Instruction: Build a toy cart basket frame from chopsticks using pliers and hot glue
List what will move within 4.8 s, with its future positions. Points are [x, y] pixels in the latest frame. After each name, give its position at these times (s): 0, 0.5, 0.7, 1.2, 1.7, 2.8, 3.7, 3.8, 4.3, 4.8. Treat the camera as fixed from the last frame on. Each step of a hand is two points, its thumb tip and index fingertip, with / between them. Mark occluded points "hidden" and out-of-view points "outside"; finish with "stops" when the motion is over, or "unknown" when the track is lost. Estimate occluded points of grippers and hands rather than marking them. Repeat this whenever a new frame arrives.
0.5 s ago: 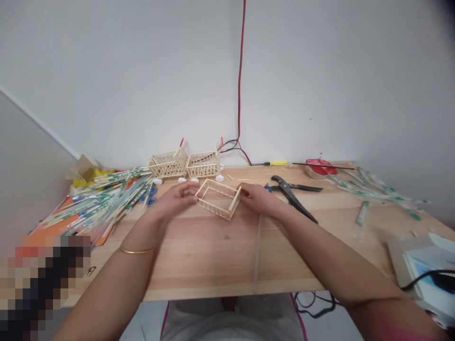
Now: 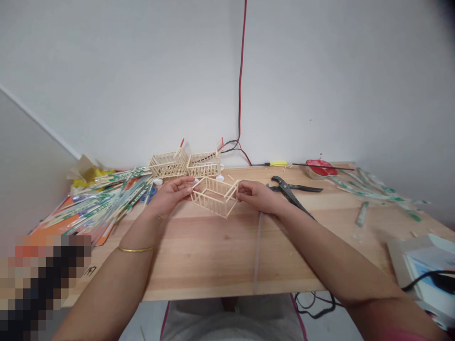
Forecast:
chopstick basket frame without wheels: [215, 196] [217, 188] [217, 187] [219, 187] [211, 183] [214, 183] [221, 187] stops
left hand: [194, 188]/[195, 180] [197, 190]/[200, 185] [205, 207]/[206, 185] [209, 208]/[209, 187] [206, 205]/[204, 188] [210, 204]/[205, 191] [217, 210]/[211, 196] [217, 210]/[211, 196] [219, 212]/[216, 198] [216, 201]/[220, 187]
right hand: [236, 196]/[238, 198] [238, 189]/[237, 191] [237, 190]/[233, 189] [236, 190]/[238, 195] [243, 187]/[241, 186] [237, 187]/[246, 187] [240, 183]/[240, 181] [240, 183]/[240, 182] [238, 186]/[240, 175] [233, 194]/[234, 187]

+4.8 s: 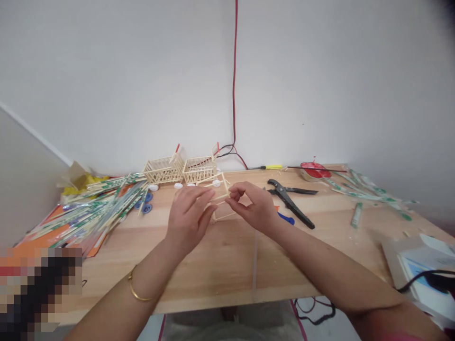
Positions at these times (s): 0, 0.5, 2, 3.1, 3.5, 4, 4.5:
left hand: [213, 208]/[217, 193] [221, 204]/[226, 201] [206, 199]/[203, 187] [206, 199]/[206, 193] [205, 200]/[208, 194] [215, 204]/[225, 196] [217, 201]/[226, 198]

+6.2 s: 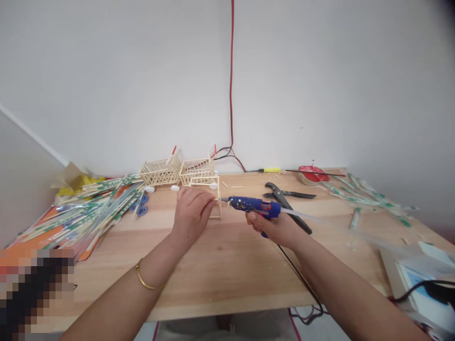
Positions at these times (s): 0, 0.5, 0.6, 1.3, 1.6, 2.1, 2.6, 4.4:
right hand: [247, 213]/[251, 223] [245, 213]/[247, 223] [244, 214]/[246, 223] [241, 214]/[243, 220] [241, 214]/[242, 219] [243, 214]/[244, 218] [240, 214]/[240, 215] [247, 207]/[255, 207]

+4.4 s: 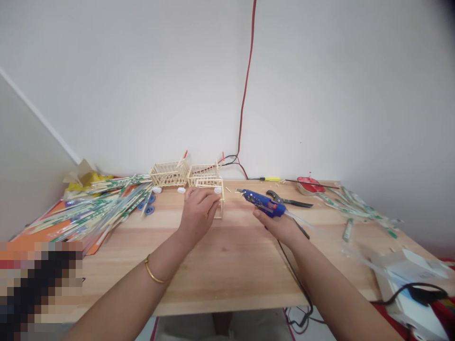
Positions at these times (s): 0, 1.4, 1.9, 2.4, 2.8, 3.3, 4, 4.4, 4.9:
blue hot glue gun: [265, 204] [267, 229] stops
left hand: [218, 201]/[221, 201] [215, 200]/[219, 198] [215, 200]/[219, 198] [215, 200]/[219, 198] [217, 201]/[218, 189] [204, 202]/[197, 181] [199, 215]/[191, 211] [193, 194]/[183, 209] [194, 196]/[186, 211]
right hand: [253, 210]/[260, 211] [223, 206]/[226, 205] [222, 204]/[226, 208] [222, 205]/[225, 208] [222, 205]/[225, 207] [224, 207]/[227, 207] [232, 207]/[236, 207] [240, 194]/[243, 198] [237, 199]/[237, 199]

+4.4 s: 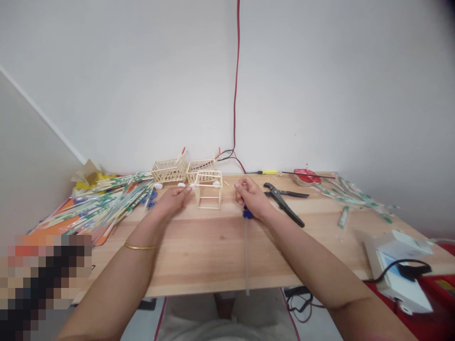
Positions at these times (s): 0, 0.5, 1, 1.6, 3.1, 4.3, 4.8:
left hand: [191, 188]/[183, 202] [192, 189]/[186, 203] [195, 195]/[188, 204] [191, 190]/[188, 202] [204, 207]/[201, 189] [197, 194]/[202, 179] [194, 192]/[198, 177]
right hand: [235, 185]/[238, 189] [233, 190]/[233, 191] [237, 184]/[235, 186] [252, 175]/[247, 173] [222, 204]/[223, 192] [230, 193]/[229, 190] [237, 187]/[234, 185]

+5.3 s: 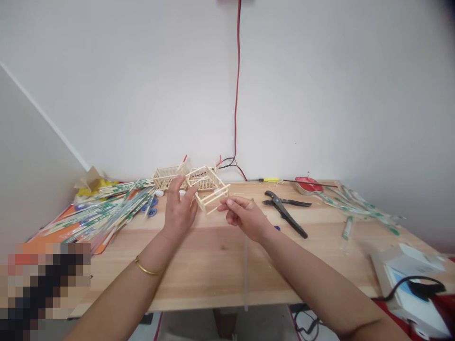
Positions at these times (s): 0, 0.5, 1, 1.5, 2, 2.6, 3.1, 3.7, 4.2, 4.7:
chopstick basket frame without wheels: [208, 189] [216, 195] [215, 195] [212, 193] [216, 194] [212, 203] [216, 204] [217, 204] [223, 208] [211, 199]
left hand: [194, 198]/[199, 188] [206, 207]/[211, 201] [204, 207]/[210, 203] [202, 205]/[208, 200] [208, 209]/[210, 191] [204, 220]/[200, 185] [207, 222]/[204, 186] [208, 219]/[205, 186] [210, 216]/[213, 189] [205, 215]/[200, 186]
right hand: [228, 201]/[222, 202] [232, 198]/[229, 199] [222, 213]/[221, 210] [221, 213]/[220, 213] [228, 203]/[229, 204] [230, 208]/[227, 206] [232, 199]/[230, 200] [245, 186]/[245, 189] [240, 196]/[239, 198] [265, 176]/[264, 187]

